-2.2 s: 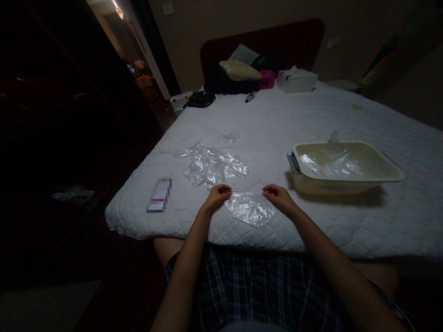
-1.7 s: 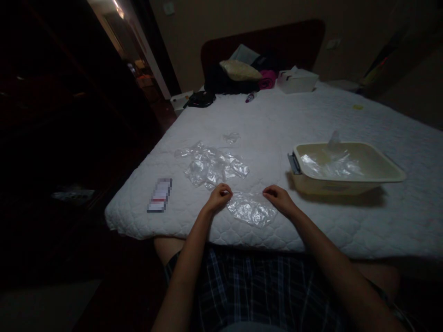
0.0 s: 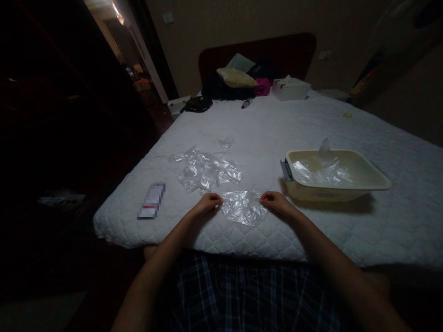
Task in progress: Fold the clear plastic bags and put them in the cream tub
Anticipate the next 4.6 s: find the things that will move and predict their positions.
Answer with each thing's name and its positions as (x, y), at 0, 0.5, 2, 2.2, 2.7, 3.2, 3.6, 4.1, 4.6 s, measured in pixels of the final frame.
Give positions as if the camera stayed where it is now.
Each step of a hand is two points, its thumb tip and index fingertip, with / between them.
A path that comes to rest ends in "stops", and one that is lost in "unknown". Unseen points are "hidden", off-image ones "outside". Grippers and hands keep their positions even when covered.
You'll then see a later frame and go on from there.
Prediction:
right hand: (260, 201)/(262, 202) (261, 198)/(261, 201) (261, 197)/(258, 200) (258, 197)/(258, 200) (260, 198)/(259, 198) (261, 200)/(260, 197) (263, 204)/(261, 202) (255, 200)/(253, 199) (256, 200)/(260, 194)

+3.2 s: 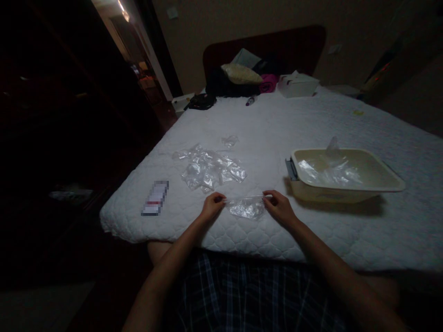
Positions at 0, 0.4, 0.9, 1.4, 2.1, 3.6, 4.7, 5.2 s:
left hand: (225, 203)/(225, 199) (228, 201)/(226, 198) (227, 202)/(227, 199) (227, 202)/(227, 199) (225, 202)/(226, 200) (225, 214)/(231, 211) (231, 211)/(233, 208) (230, 215)/(235, 208)
right hand: (265, 199)/(263, 196) (266, 203)/(265, 201) (259, 199)/(257, 198) (260, 199)/(264, 193) (264, 201)/(264, 201) (264, 199)/(264, 195) (263, 206)/(264, 210) (254, 223)/(254, 204)

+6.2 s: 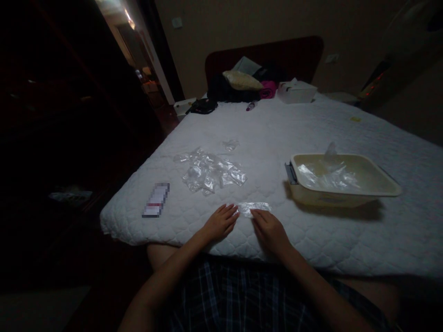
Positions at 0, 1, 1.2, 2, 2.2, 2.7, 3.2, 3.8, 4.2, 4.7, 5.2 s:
clear plastic bag: (248, 209) (246, 211) (245, 213) (246, 200) (245, 198) (245, 199) (248, 200) (249, 201) (253, 209) (265, 205) (339, 166)
left hand: (234, 224)/(241, 215) (238, 218)/(244, 214) (239, 219)/(244, 215) (240, 206)/(239, 208) (240, 204)/(239, 208) (240, 205)/(241, 203) (241, 213)/(248, 204) (243, 209)/(247, 204) (248, 205)/(250, 209) (238, 194)/(244, 199) (239, 197)/(243, 201)
right hand: (255, 220)/(249, 211) (255, 216)/(250, 215) (256, 219)/(249, 214) (253, 209)/(253, 204) (253, 208)/(255, 204) (254, 208)/(249, 203) (256, 208)/(250, 201) (258, 212)/(255, 198) (256, 210)/(255, 208) (270, 201)/(270, 203) (339, 161)/(345, 163)

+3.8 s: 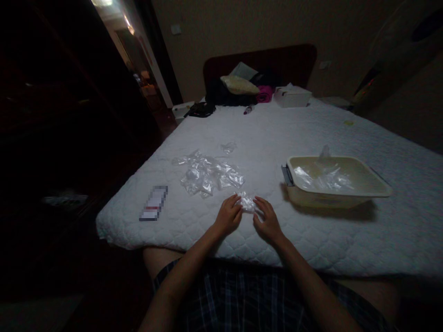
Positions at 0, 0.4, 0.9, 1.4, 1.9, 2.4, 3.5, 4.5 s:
clear plastic bag: (247, 203) (251, 211) (263, 207) (333, 167) (335, 175) hidden (329, 177) (333, 180)
left hand: (241, 211)/(244, 206) (246, 207)/(248, 211) (236, 196)/(241, 201) (237, 199)/(241, 203) stops
right hand: (255, 214)/(253, 200) (253, 212)/(253, 210) (267, 202)/(268, 205) (333, 164)/(339, 165) (339, 174)/(342, 169) unknown

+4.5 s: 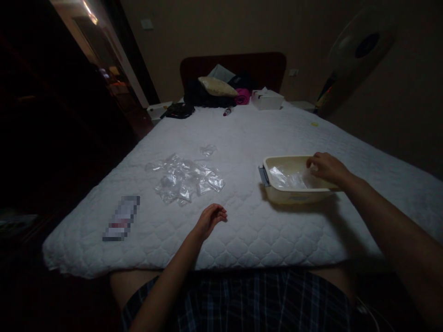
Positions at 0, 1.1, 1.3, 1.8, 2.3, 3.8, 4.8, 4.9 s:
clear plastic bag: (211, 179) (211, 179) (211, 179) (211, 179) (211, 179) (223, 208) stops
right hand: (312, 171)/(307, 168) (305, 187)/(297, 185) (302, 187)/(295, 183) (304, 184)/(298, 181) (283, 161)/(279, 162) (238, 194)/(234, 202) (229, 204)/(232, 204) (227, 207)/(230, 206)

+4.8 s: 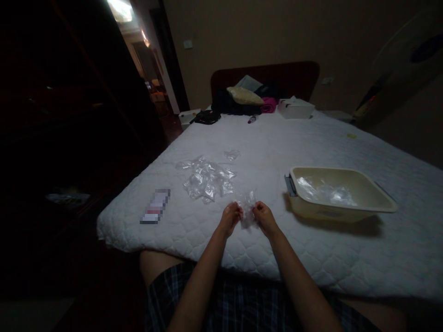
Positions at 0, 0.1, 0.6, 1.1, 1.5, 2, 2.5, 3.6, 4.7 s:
clear plastic bag: (247, 209) (247, 212) (247, 222) (249, 222) (247, 226) (241, 221) (258, 236) (251, 233) (255, 232)
left hand: (237, 203)/(240, 208) (241, 206)/(243, 209) (243, 211)/(239, 210) (226, 201)/(233, 204) (245, 210)/(244, 208) (227, 199)/(234, 206) (225, 199)/(239, 208) (231, 208)/(237, 210) (226, 211)/(224, 210)

